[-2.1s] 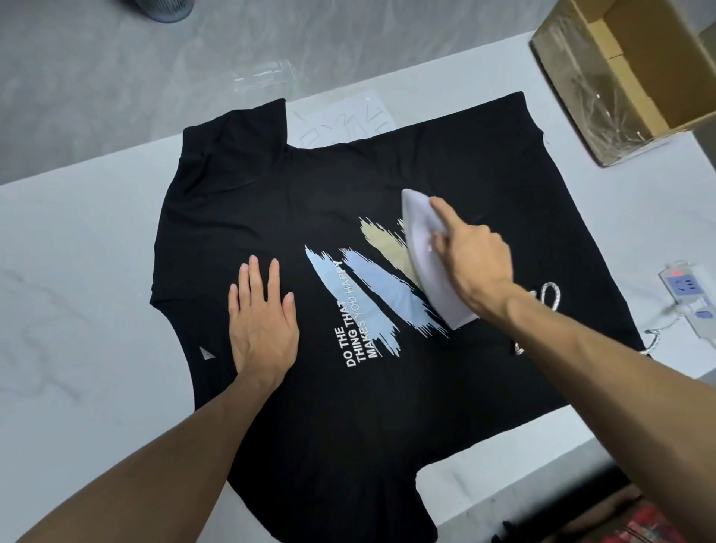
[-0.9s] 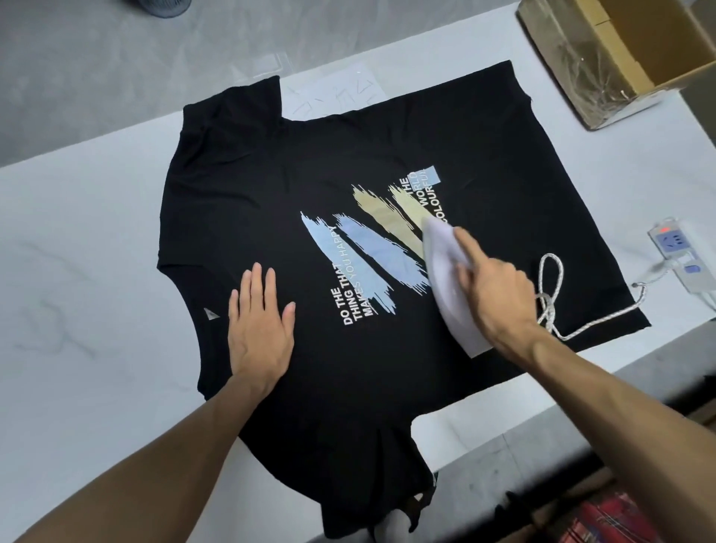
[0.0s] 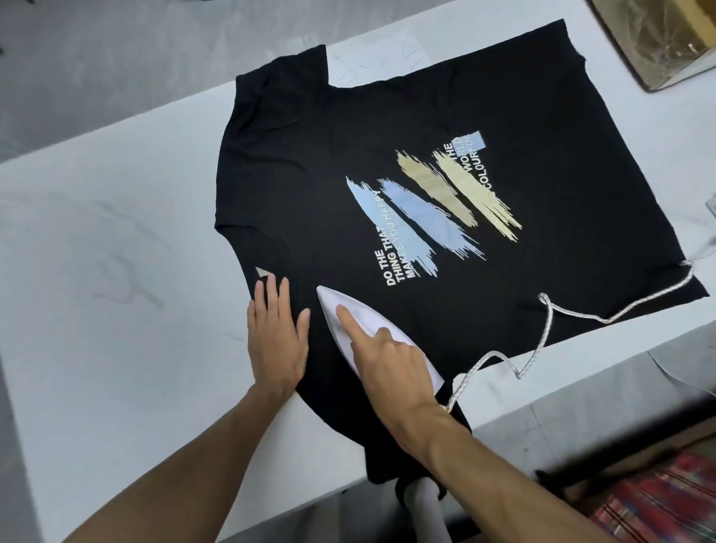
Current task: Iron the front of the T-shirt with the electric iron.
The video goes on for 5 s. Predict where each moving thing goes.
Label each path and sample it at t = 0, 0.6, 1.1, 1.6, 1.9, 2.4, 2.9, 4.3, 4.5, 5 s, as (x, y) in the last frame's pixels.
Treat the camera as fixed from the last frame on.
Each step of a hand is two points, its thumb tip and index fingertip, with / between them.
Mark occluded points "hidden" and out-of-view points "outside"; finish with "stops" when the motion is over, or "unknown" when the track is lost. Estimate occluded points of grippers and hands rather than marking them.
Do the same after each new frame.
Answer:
white electric iron: (375, 341) (384, 340) (468, 320) (426, 332) (483, 318) (512, 313) (529, 307) (541, 300) (565, 290) (621, 267)
left hand: (296, 306)/(279, 283) (318, 316)/(303, 288) (326, 319)/(304, 291) (356, 307)/(342, 278) (380, 303)/(348, 277) (379, 304)/(349, 278) (375, 306)/(345, 280) (473, 289)/(443, 262) stops
right hand: (384, 378)/(350, 320) (381, 337)/(361, 291) (480, 298)/(472, 260) (433, 362)/(413, 306) (496, 306)/(484, 265) (515, 299)/(506, 260) (540, 290)/(536, 251) (542, 311)/(532, 263) (570, 285)/(564, 242) (628, 249)/(629, 209)

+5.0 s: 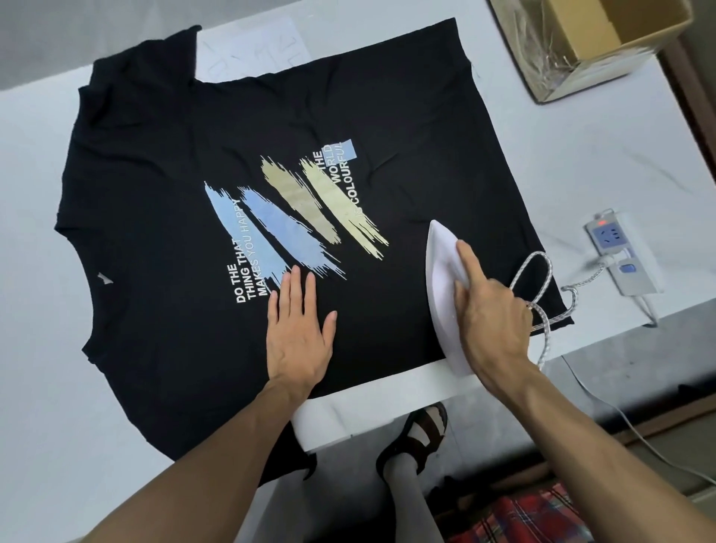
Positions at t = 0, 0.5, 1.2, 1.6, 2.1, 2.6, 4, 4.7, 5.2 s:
white electric iron: (453, 297) (454, 306) (436, 293) (513, 274) (504, 263) (494, 251) (463, 266) (380, 258) (292, 283)
black printed T-shirt: (289, 232) (289, 232) (289, 232) (289, 232) (289, 232) (289, 232) (288, 235) (316, 199) (302, 202)
left hand: (327, 307)/(301, 274) (312, 315)/(288, 282) (371, 279)/(349, 249) (371, 280)/(347, 248) (368, 280)/(344, 248) (368, 280)/(343, 249) (356, 297)/(324, 253) (277, 299)/(263, 261) (176, 266)/(188, 243)
right hand: (460, 278)/(466, 236) (469, 287)/(473, 245) (444, 283)/(433, 240) (531, 254)/(534, 215) (506, 242)/(512, 201) (513, 225)/(515, 187) (479, 243)/(482, 195) (382, 242)/(371, 198) (280, 281)/(282, 249)

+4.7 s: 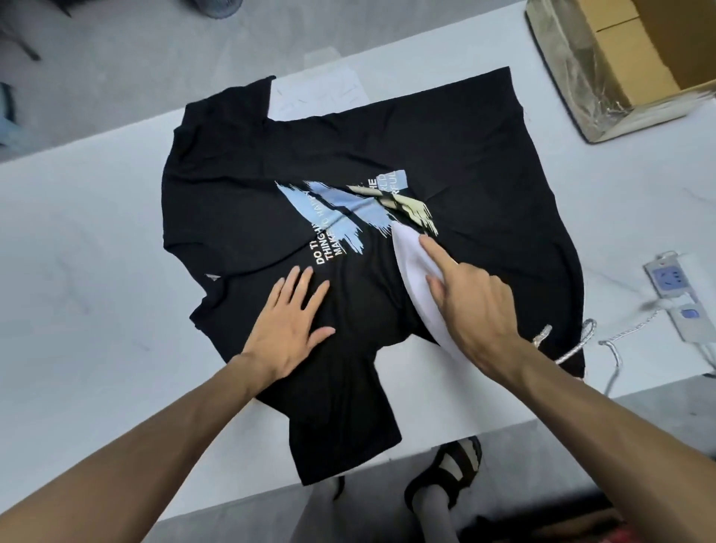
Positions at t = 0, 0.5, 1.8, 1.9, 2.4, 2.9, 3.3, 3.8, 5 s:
white electric iron: (431, 289) (363, 302) (350, 386) (341, 366) (356, 395) (325, 345) (353, 401) (355, 383) (422, 352)
black printed T-shirt: (369, 230) (359, 230) stops
left hand: (328, 320)/(316, 283) (241, 284)/(252, 263) (267, 296)/(274, 264) (250, 301)/(261, 274) (277, 331)/(263, 280) (263, 325)/(262, 280) (266, 328)/(261, 278) (240, 311)/(250, 279) (255, 309)/(264, 290)
right hand: (433, 274)/(424, 233) (340, 305)/(342, 276) (323, 426)/(328, 407) (308, 406)/(315, 386) (328, 442)/(335, 423) (279, 369)/(294, 348) (308, 444)/(316, 421) (306, 414)/(312, 385) (409, 337)/(426, 345)

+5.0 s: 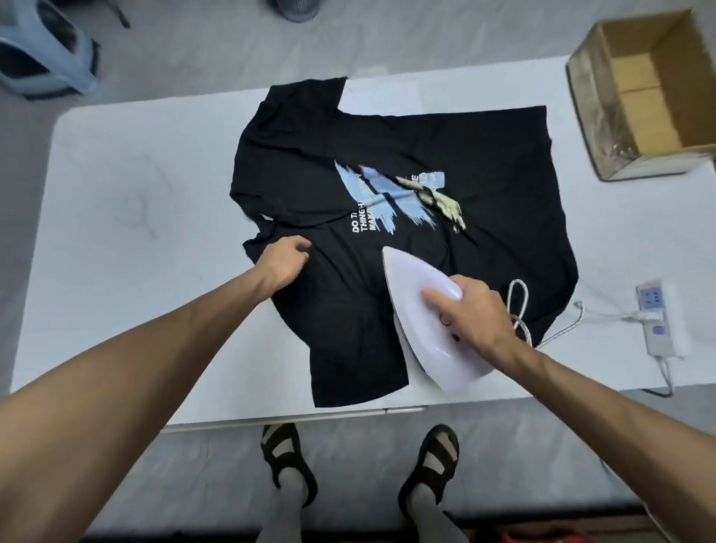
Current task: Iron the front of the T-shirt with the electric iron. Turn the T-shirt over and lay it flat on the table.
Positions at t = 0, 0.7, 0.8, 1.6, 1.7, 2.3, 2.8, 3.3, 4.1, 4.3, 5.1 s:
white electric iron: (434, 319) outside outside outside outside (698, 199) stops
black printed T-shirt: (397, 224) (397, 224) (397, 224) (397, 224) (397, 224) (397, 224) (397, 224) (369, 213) outside outside hidden
left hand: (308, 254)/(315, 243) (479, 235)/(469, 217) (492, 239)/(483, 216) (635, 265)/(605, 266) (641, 259)/(614, 264) (591, 222)/(574, 221) (315, 225)/(282, 220) (266, 254)/(254, 255) outside unknown
right hand: (435, 286)/(446, 298) outside outside outside outside (690, 245)/(711, 243) (401, 201)/(388, 205) (249, 177)/(228, 178) outside unknown

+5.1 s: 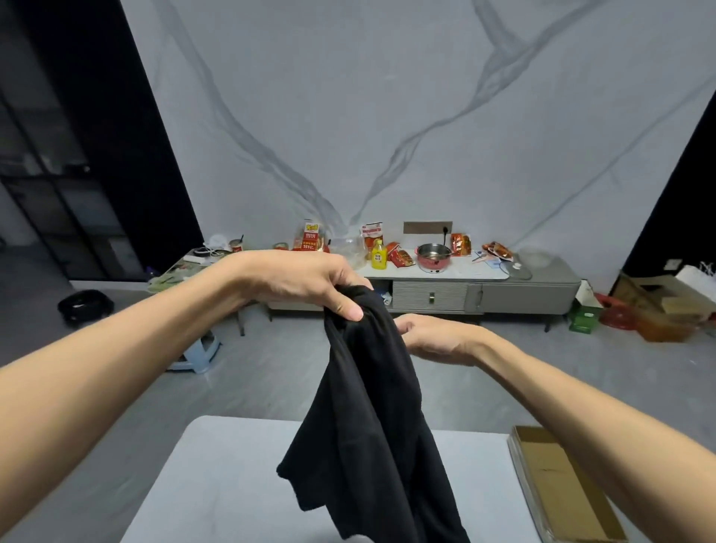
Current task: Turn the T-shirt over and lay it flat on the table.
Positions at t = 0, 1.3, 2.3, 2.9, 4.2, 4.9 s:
black printed T-shirt: (375, 431) (352, 358) (370, 400) (387, 472) outside outside
left hand: (363, 319)/(366, 323) (216, 229)/(236, 211) (292, 355)/(292, 363) (275, 472)/(283, 487) (277, 474)/(271, 466) (359, 516)/(351, 491)
right hand: (383, 356)/(361, 352) (436, 263)/(419, 260) (468, 331)/(454, 329) (360, 341)/(357, 341) (345, 422)/(346, 408) (435, 530)/(446, 512)

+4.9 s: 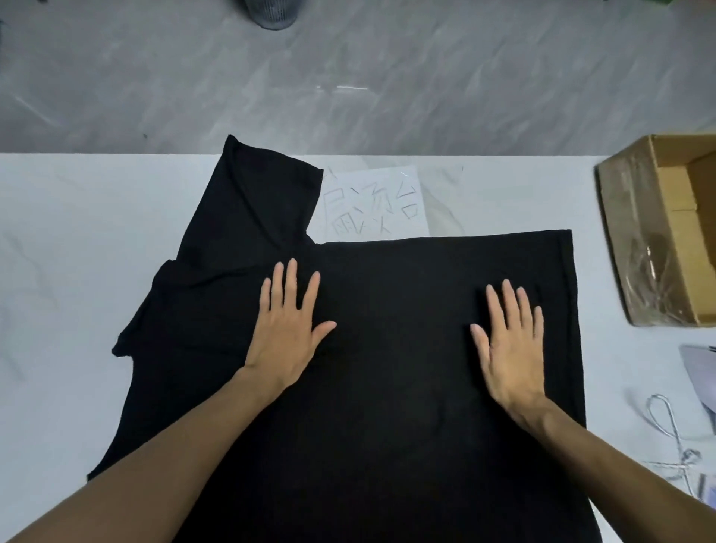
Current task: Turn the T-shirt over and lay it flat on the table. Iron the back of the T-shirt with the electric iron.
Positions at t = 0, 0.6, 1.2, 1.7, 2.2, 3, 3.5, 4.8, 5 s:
white electric iron: (704, 378) (704, 378) (704, 378) (704, 378) hidden hidden hidden outside outside
black printed T-shirt: (386, 386) (368, 411) (367, 415) (371, 439) (367, 416) (357, 357) (357, 390) (385, 408) (385, 408)
left hand: (326, 318)/(304, 276) (270, 440)/(226, 417) outside outside/(194, 534) (226, 350)/(201, 330) (240, 290)/(190, 275) (247, 293)/(192, 278) (547, 423)/(526, 373) (546, 415)/(524, 372)
right hand: (472, 328)/(488, 295) (501, 472)/(511, 432) (597, 541)/outside (466, 512)/(463, 466) (346, 285)/(348, 264) (252, 217)/(240, 188) (320, 305)/(313, 264) outside outside

